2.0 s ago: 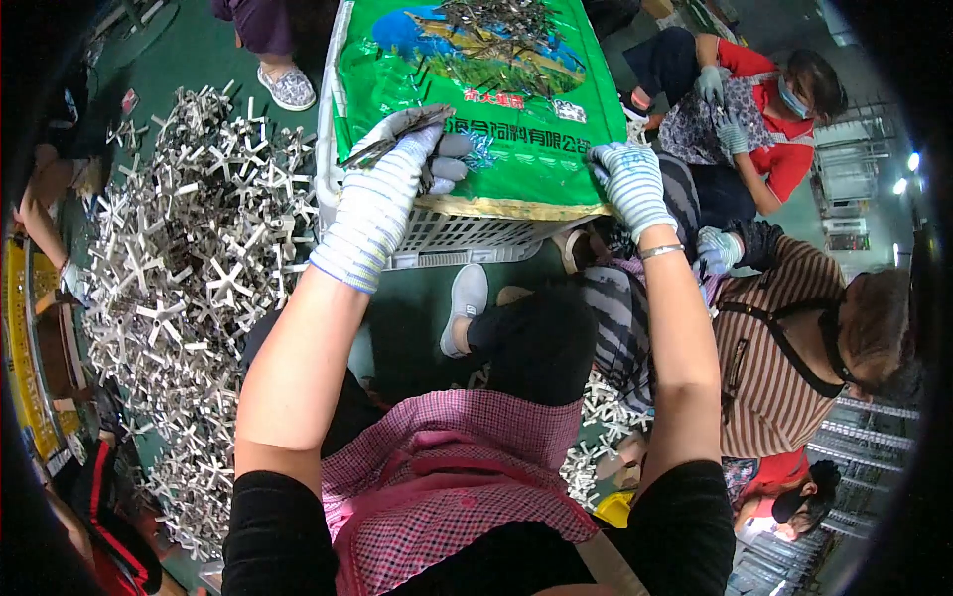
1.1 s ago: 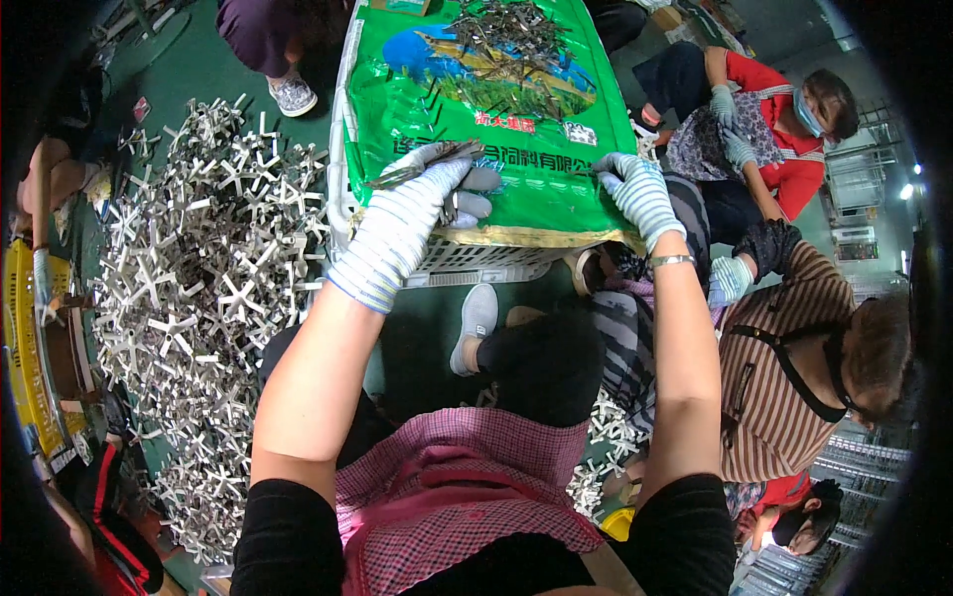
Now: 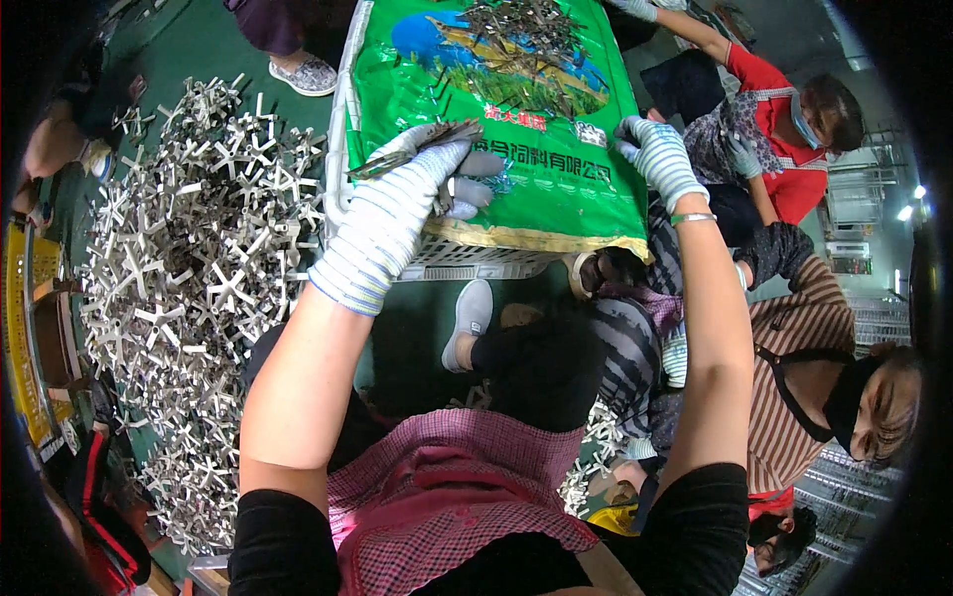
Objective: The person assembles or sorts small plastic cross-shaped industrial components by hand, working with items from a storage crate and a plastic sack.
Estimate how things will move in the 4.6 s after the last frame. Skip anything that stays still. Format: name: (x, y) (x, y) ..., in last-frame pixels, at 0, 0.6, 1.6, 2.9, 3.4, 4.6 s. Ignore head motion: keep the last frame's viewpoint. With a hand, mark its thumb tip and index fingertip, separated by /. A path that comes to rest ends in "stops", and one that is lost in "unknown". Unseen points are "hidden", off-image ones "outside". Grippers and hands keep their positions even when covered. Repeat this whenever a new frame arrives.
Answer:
bunch of grey metal strips: (423, 143) (442, 143) (423, 170) (401, 183) (339, 143) (383, 134)
left hand: (468, 138)/(475, 132) (483, 133)/(496, 127) (453, 178)/(455, 175) (439, 192)/(443, 178) (376, 136)/(389, 117) (416, 123)/(422, 109)
right hand: (621, 146)/(625, 133) (621, 149)/(620, 134) (462, 180)/(465, 161) (453, 169)/(447, 147) (559, 159)/(557, 147) (526, 159)/(531, 159)

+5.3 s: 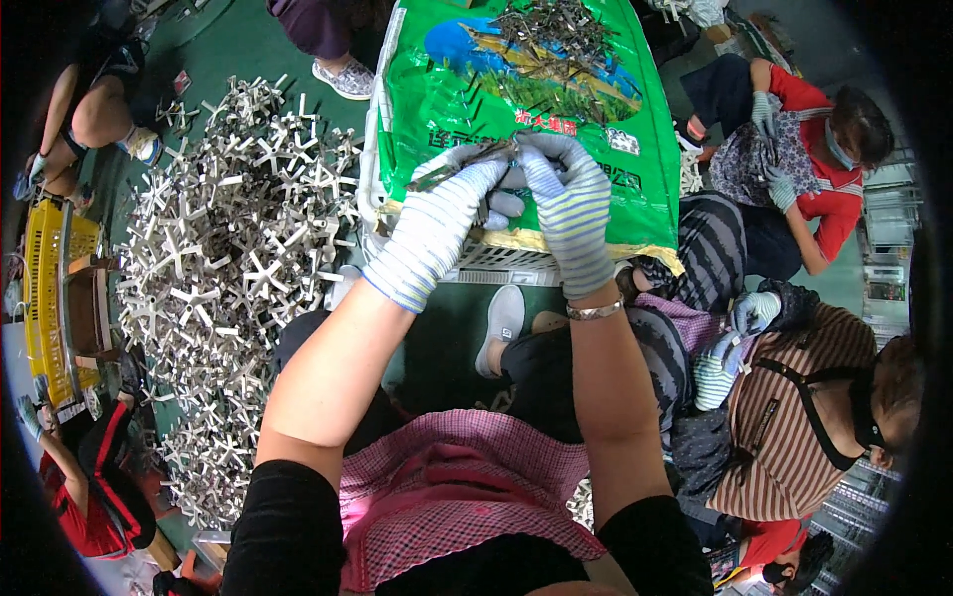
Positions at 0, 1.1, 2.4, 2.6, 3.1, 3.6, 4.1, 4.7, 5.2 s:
bunch of grey metal strips: (465, 162) (482, 175) (423, 153) (441, 151) (465, 153) (459, 176) (449, 180) (465, 169) (471, 176)
left hand: (504, 155)/(513, 151) (516, 172)/(524, 165) (468, 135)/(483, 136) (482, 143)/(494, 140) (507, 157)/(517, 149) (488, 195)/(493, 202) (489, 191)/(487, 187) (513, 169)/(518, 173) (516, 181)/(517, 181)
right hand: (524, 151)/(520, 145) (539, 144)/(538, 129) (558, 175)/(566, 163) (549, 176)/(557, 160) (565, 174)/(565, 164) (499, 191)/(503, 166) (505, 184)/(517, 168) (563, 167)/(576, 154) (581, 163)/(585, 151)

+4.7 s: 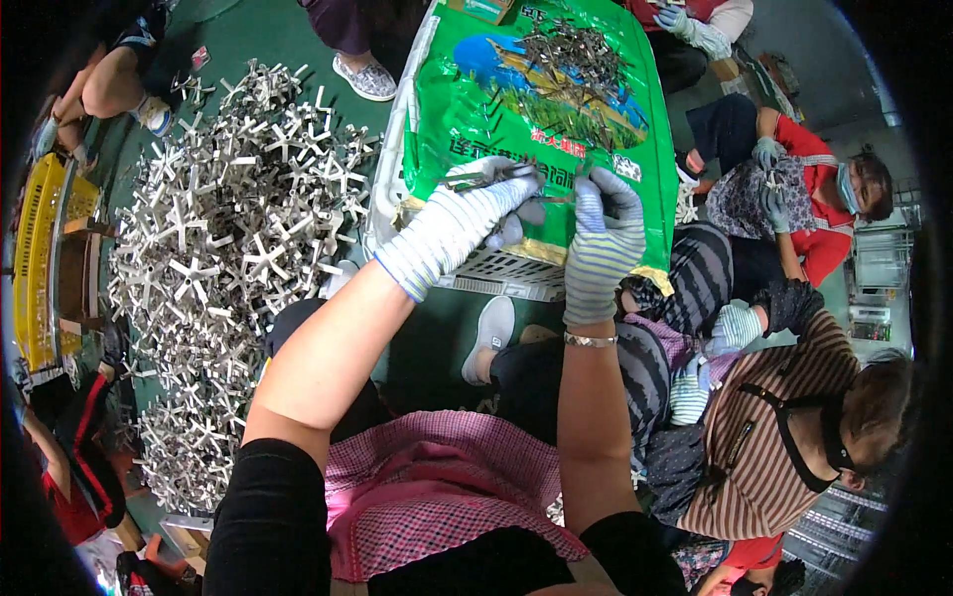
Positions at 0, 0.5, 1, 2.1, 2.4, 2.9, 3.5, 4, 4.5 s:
bunch of grey metal strips: (488, 176) (492, 183) (478, 182) (486, 198) (493, 202) (500, 210) (488, 178) (492, 177) (446, 189)
left hand: (534, 181)/(536, 186) (534, 193)/(533, 193) (511, 193)/(507, 187) (520, 201)/(521, 191) (520, 203)/(520, 184) (537, 212)/(538, 198) (526, 169)/(533, 176) (539, 172)/(545, 182) (494, 200)/(484, 206)
right hand: (577, 185)/(590, 174) (594, 183)/(599, 173) (537, 182)/(537, 172) (546, 180)/(562, 162) (543, 183)/(554, 168) (549, 185)/(559, 176) (648, 174)/(652, 168) (652, 167)/(655, 158) (479, 200)/(477, 178)

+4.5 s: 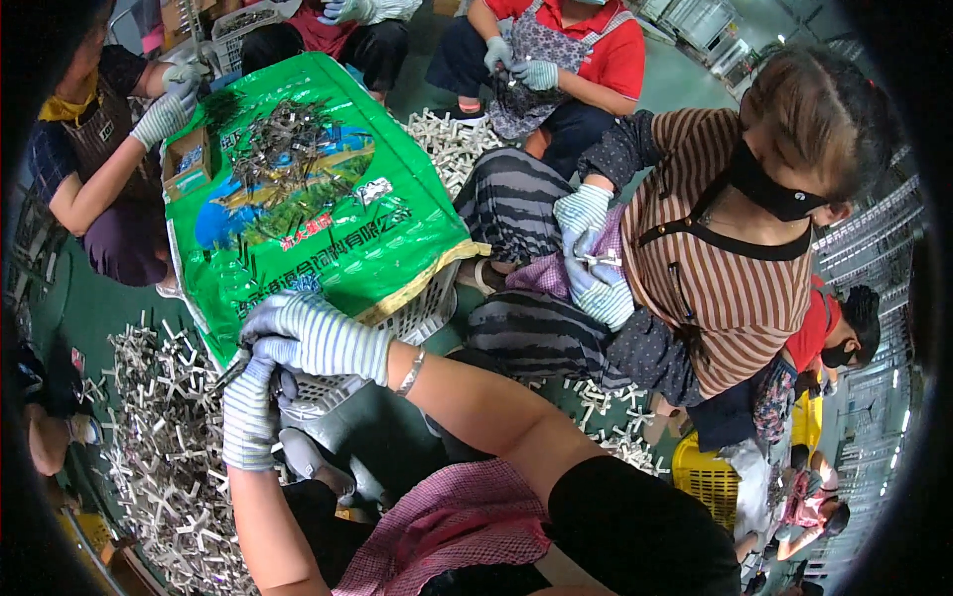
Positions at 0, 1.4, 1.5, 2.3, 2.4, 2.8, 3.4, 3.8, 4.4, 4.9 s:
bunch of grey metal strips: (238, 367) (204, 347) (204, 348) (228, 338) (229, 338) (230, 339) (260, 336) (267, 335) (274, 344) (274, 348)
left hand: (270, 343)/(276, 348) (216, 335)/(222, 319) (214, 334)/(219, 319) (239, 316)/(242, 306) (239, 315)/(243, 305) (245, 315)/(249, 308) (269, 322)/(265, 297) (273, 320)/(267, 294) (269, 330)/(257, 299) (277, 336)/(265, 305)
right hand: (261, 354)/(252, 337) (292, 284)/(287, 265) (303, 282)/(297, 264) (333, 272)/(334, 257) (332, 273)/(333, 258) (335, 271)/(339, 264) (283, 295)/(284, 294) (278, 299)/(278, 293) (275, 289)/(278, 274) (270, 290)/(267, 277)

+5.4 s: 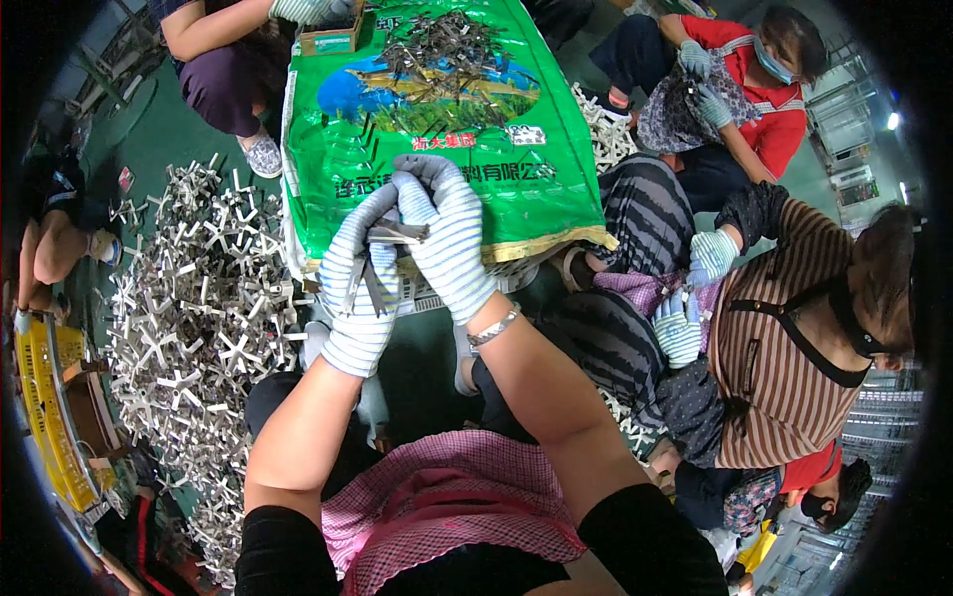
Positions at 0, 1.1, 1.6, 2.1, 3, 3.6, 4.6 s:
bunch of grey metal strips: (381, 241) (351, 227) (350, 233) (340, 239) (326, 242) (308, 224) (320, 227)
left hand: (399, 232)/(385, 190) (396, 219)/(404, 208) (399, 234)/(402, 230) (388, 232)/(398, 236) (374, 227)/(384, 224) (341, 203)/(355, 200) (353, 215)/(361, 213)
right hand: (398, 177)/(397, 168) (392, 215)/(382, 196) (377, 240)/(373, 220) (384, 239)/(380, 219) (396, 215)/(397, 196) (449, 214)/(453, 206) (418, 206)/(422, 202)

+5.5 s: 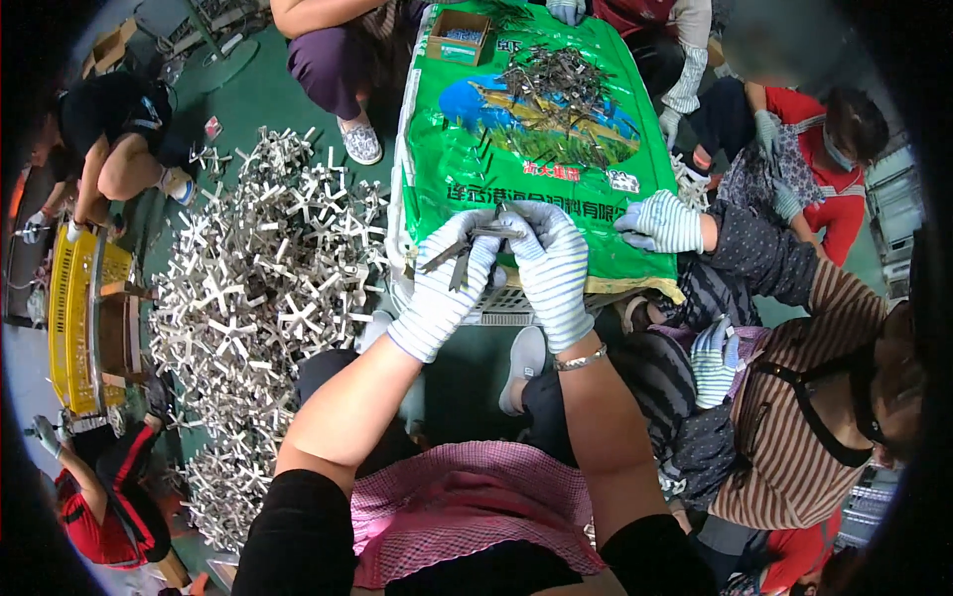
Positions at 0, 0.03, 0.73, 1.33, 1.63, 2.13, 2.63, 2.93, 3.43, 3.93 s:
bunch of grey metal strips: (471, 240) (472, 240) (469, 240) (450, 253) (447, 230) (431, 218) (451, 222) (437, 238) (463, 228) (463, 232)
left hand: (496, 236)/(493, 224) (496, 236)/(493, 224) (482, 235)/(480, 217) (474, 250)/(470, 235) (481, 221)/(485, 216) (470, 209)/(481, 207) (489, 222)/(494, 227) (483, 256)/(478, 256) (496, 234)/(501, 236) (490, 238)/(496, 226)
right hand: (508, 219)/(511, 213) (508, 219)/(511, 215) (497, 220)/(510, 203) (485, 230)/(480, 212) (552, 203)/(560, 188) (620, 240)/(616, 233) (491, 235)/(490, 206) (462, 251)/(458, 228) (489, 239)/(489, 224) (506, 232)/(513, 221)

